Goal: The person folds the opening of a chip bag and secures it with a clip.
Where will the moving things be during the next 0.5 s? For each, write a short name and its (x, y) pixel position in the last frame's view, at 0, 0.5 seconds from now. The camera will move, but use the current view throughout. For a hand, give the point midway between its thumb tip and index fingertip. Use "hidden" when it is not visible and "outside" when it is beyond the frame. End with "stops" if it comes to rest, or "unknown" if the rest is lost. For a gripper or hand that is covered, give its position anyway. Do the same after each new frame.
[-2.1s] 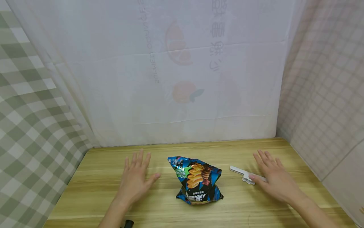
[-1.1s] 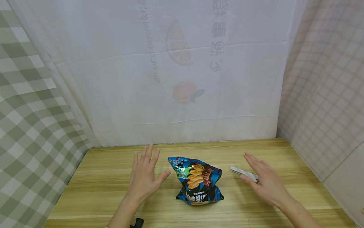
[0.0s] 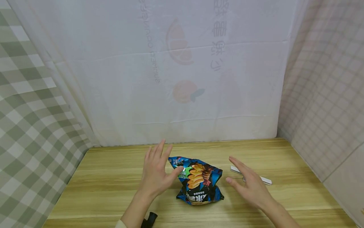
left hand: (181, 156) (191, 157)

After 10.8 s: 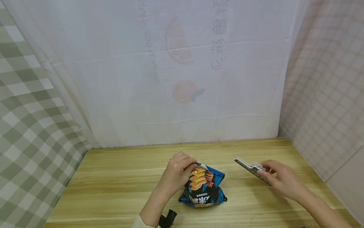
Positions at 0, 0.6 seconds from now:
white sealing clip: (253, 170) (248, 175)
right hand: (263, 172) (258, 179)

